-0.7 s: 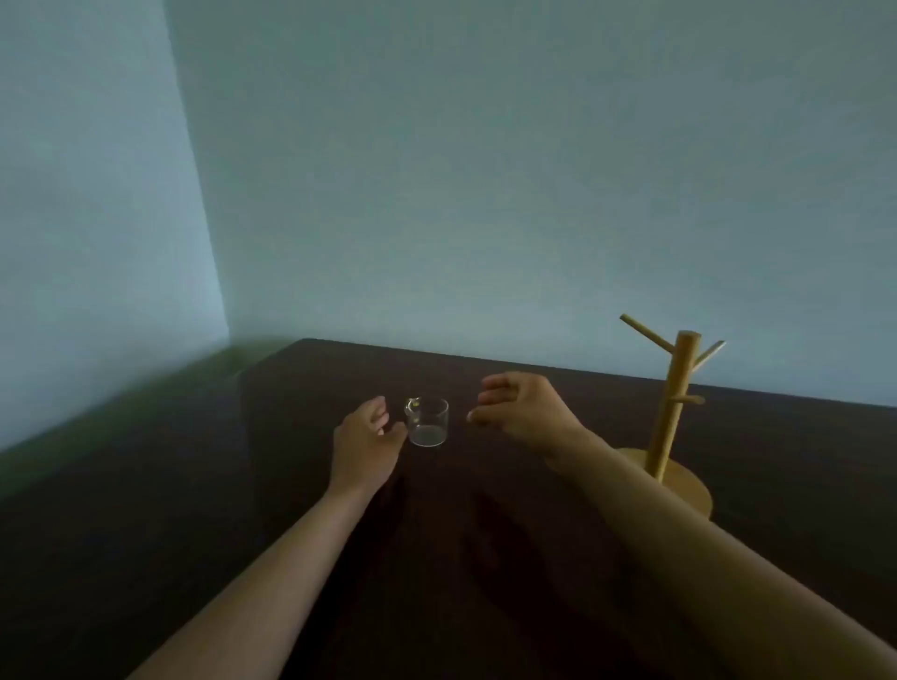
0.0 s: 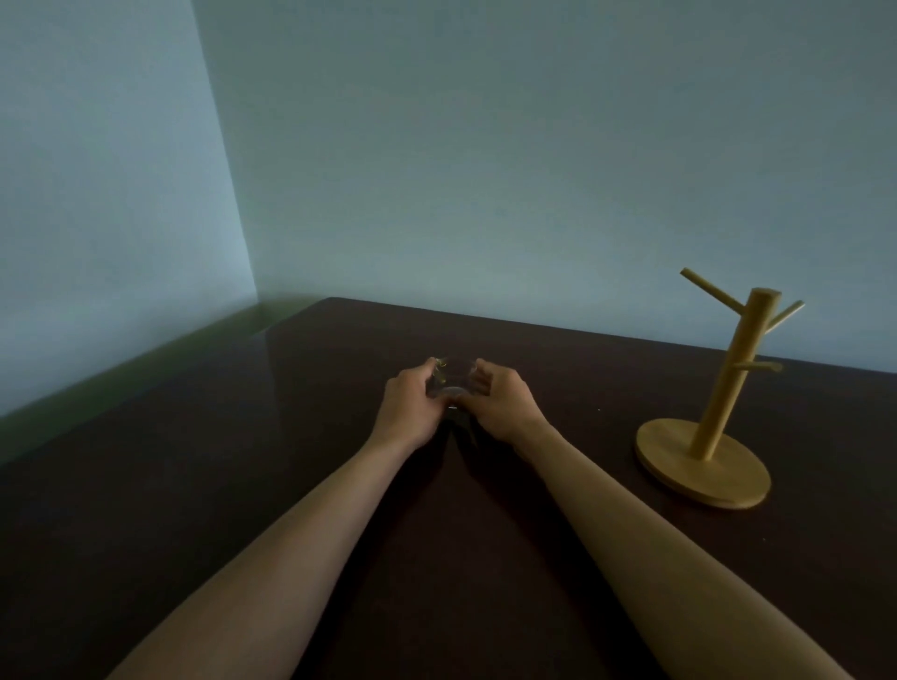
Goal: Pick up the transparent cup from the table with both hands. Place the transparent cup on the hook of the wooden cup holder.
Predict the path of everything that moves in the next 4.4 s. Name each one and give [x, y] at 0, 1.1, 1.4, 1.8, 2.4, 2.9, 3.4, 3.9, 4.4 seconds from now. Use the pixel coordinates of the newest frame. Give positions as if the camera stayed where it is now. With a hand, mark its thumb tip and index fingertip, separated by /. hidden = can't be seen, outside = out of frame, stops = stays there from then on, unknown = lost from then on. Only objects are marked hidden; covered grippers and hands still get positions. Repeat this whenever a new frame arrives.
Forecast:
transparent glass cup with gold handle: [455, 384] [498, 379] [572, 367] [782, 389] [844, 416] [829, 429] [787, 424] [761, 422] [748, 418]
left hand: [453, 390]/[441, 359] [503, 381]/[475, 336] [596, 388]/[569, 316] [746, 463]/[700, 313] [834, 481]/[819, 359] [820, 480]/[802, 381] [770, 462]/[760, 378] [751, 454]/[746, 381] [731, 443]/[734, 384]
right hand: [449, 399]/[454, 380] [482, 379]/[501, 380] [578, 377]/[588, 334] [822, 449]/[785, 345] [858, 452]/[835, 372] [858, 455]/[805, 400] [824, 449]/[771, 400] [780, 455]/[757, 401] [771, 449]/[749, 401]

